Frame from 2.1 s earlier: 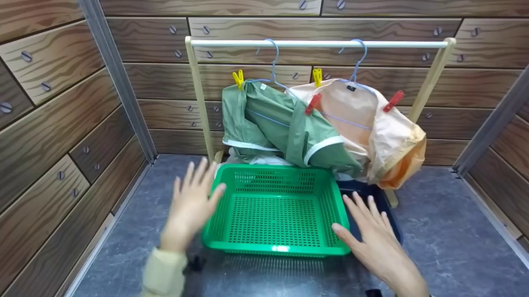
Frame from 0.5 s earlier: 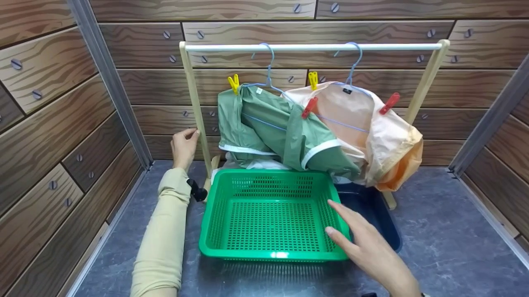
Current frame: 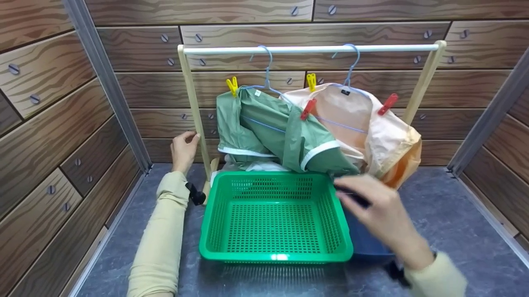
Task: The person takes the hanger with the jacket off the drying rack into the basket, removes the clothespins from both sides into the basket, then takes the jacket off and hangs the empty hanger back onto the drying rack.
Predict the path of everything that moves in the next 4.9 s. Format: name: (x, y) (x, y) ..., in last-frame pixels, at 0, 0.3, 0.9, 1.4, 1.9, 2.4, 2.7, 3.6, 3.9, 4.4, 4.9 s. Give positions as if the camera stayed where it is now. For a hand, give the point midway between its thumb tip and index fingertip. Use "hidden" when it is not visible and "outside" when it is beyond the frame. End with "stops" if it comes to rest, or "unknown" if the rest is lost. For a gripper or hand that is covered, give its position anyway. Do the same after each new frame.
green jacket: (275, 134) (275, 134) (275, 134) (275, 133) (278, 126) (280, 125) (283, 137) (283, 143) (281, 148) (279, 154) (280, 168)
blue wire hanger: (267, 106) (267, 106) (267, 106) (268, 105) (273, 95) (274, 92) (279, 109) (277, 123) (274, 130) (272, 140) (275, 159)
red clothespin: (308, 109) (308, 109) (308, 109) (309, 108) (319, 96) (324, 90) (329, 103) (328, 113) (324, 121) (327, 129) (333, 152)
yellow clothespin: (233, 86) (233, 86) (233, 86) (233, 86) (235, 79) (232, 79) (231, 97) (230, 114) (226, 121) (221, 130) (221, 151)
left hand: (209, 138) (209, 138) (210, 141) (210, 142) (208, 143) (209, 143) (205, 139) (227, 133) (222, 140) (216, 150) (215, 169)
right hand: (340, 193) (339, 149) (324, 125) (322, 125) (333, 114) (338, 108) (343, 120) (342, 130) (343, 138) (348, 148) (354, 171)

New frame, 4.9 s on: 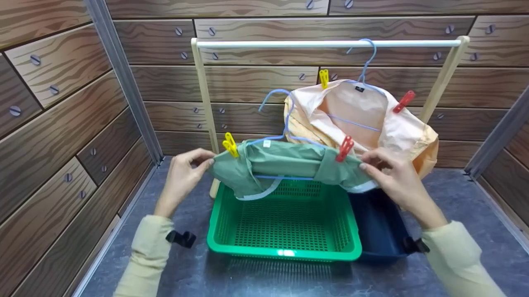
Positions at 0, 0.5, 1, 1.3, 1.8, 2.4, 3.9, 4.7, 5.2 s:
green jacket: (289, 163) (287, 180) (286, 183) (286, 183) (285, 183) (286, 184) (286, 184) (285, 183) (293, 179)
blue wire hanger: (285, 155) (284, 182) (284, 188) (283, 188) (285, 191) (288, 191) (284, 186) (286, 185) (288, 172)
red clothespin: (345, 149) (339, 177) (340, 183) (339, 182) (343, 184) (346, 191) (386, 205) (383, 221) (380, 236)
yellow clothespin: (231, 145) (231, 173) (230, 179) (230, 179) (230, 182) (233, 180) (228, 176) stops
left hand: (224, 163) (224, 188) (228, 192) (229, 193) (228, 196) (228, 192) (223, 189) stops
right hand: (365, 169) (360, 194) (359, 198) (359, 197) (350, 184) (352, 192) (394, 201) (342, 196) (246, 192)

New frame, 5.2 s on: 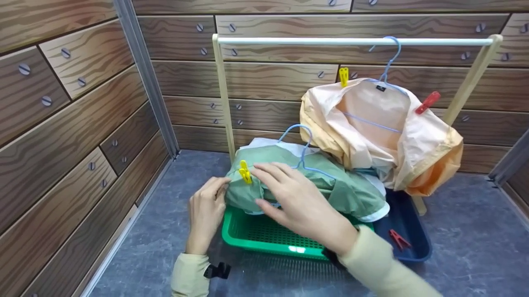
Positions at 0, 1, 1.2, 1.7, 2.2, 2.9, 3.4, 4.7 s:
green jacket: (308, 177) (309, 182) (309, 182) (309, 182) (303, 160) (298, 182) stops
blue wire hanger: (303, 170) (305, 177) (305, 177) (305, 176) (305, 159) (300, 184) (296, 177) (305, 180)
yellow clothespin: (246, 172) (246, 175) (246, 175) (245, 174) (270, 181) (371, 198) (413, 205) hidden
right hand: (261, 188) (248, 180) (251, 181) (250, 180) (276, 184) (382, 203) (418, 204) (350, 181)

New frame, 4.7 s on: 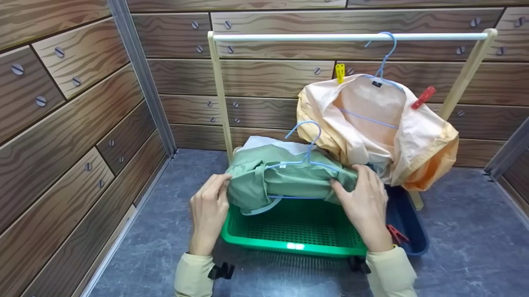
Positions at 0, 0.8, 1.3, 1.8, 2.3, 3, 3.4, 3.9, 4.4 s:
blue wire hanger: (303, 177) (309, 175) (301, 172) (298, 172) (303, 165) (297, 167) (301, 187) (302, 187) (306, 187)
right hand: (347, 177) (377, 184) (384, 177) (381, 177) (378, 179) (326, 231) (327, 245) (358, 196) (366, 199)

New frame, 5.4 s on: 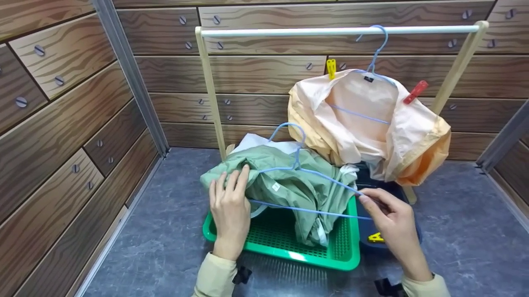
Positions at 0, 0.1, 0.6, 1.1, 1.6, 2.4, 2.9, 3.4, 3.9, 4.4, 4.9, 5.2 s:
blue wire hanger: (296, 186) (300, 186) (308, 188) (314, 185) (316, 184) (319, 171) (317, 173) (314, 173) (311, 173) (310, 176) (309, 177) (306, 177)
green plastic basket: (283, 223) (283, 223) (283, 223) (283, 223) (283, 223) (282, 221) (288, 213) stops
left hand: (251, 180) (253, 180) (256, 183) (232, 174) (233, 181) (296, 250) (311, 257) (313, 252) (270, 198) (222, 144) (220, 121) (223, 122)
right hand: (365, 198) (368, 197) (375, 196) (383, 194) (386, 195) (386, 192) (385, 193) (381, 193) (378, 194) (377, 194) stops

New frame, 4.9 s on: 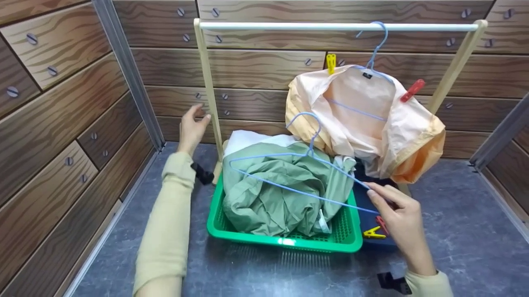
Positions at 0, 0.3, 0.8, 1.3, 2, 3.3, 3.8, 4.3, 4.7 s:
blue wire hanger: (306, 173) (303, 173) (304, 173) (306, 155) (304, 103) (276, 79) (273, 81) (269, 82) (261, 86)
right hand: (372, 192) (370, 193) (371, 193) (373, 175) (379, 124) (336, 90) (332, 103) (333, 111) (343, 119)

